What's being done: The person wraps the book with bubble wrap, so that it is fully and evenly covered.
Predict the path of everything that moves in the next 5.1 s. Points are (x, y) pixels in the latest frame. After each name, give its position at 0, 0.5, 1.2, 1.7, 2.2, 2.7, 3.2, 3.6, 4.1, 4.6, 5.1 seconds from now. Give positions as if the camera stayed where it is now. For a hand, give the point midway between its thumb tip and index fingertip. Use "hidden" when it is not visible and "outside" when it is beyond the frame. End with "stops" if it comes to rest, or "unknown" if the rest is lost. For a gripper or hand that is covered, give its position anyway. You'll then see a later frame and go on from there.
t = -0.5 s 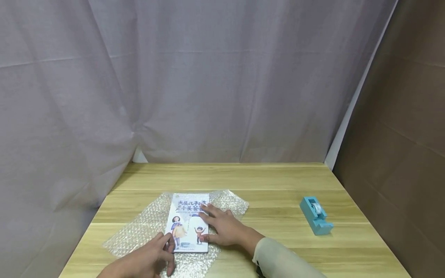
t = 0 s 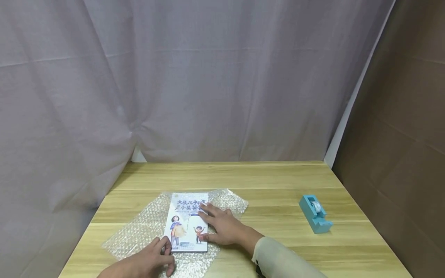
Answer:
left hand: (179, 274) outside (187, 261) (190, 237) (191, 226) (192, 221) (194, 222) stops

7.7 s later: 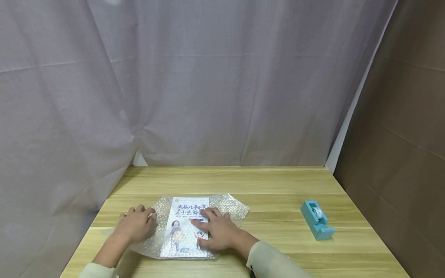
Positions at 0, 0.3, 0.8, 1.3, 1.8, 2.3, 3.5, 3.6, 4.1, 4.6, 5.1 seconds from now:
left hand: (165, 212) (150, 217) (137, 218) (139, 214) (156, 209) (171, 211) (191, 214) (192, 214) (194, 214) (196, 213) (196, 229)

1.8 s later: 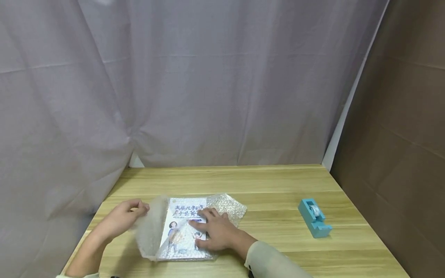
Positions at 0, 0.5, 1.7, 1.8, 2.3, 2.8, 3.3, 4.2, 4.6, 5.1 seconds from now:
left hand: (153, 211) (168, 212) (189, 215) (190, 215) (191, 215) (194, 214) (194, 230) (195, 233) (199, 236) (202, 237)

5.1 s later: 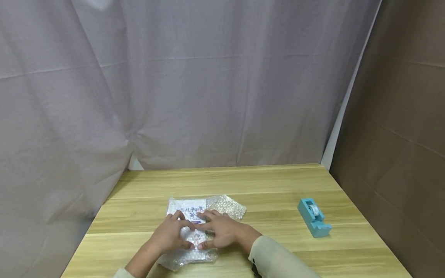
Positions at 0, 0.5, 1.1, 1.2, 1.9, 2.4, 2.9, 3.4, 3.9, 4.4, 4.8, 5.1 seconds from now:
left hand: (202, 238) (199, 232) (205, 220) stops
right hand: (202, 233) (203, 235) (204, 235) (204, 235) (209, 229) (238, 204) (241, 205) (235, 198) (227, 193) (220, 193) (215, 195) (213, 196)

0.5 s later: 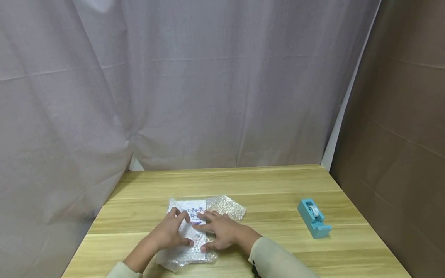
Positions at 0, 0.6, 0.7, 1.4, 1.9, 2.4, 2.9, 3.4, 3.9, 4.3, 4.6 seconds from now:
left hand: (199, 233) (205, 220) stops
right hand: (203, 235) (204, 235) (204, 235) (209, 229) (238, 205) (241, 206) (235, 199) (228, 194) (220, 194) (215, 196) (213, 197)

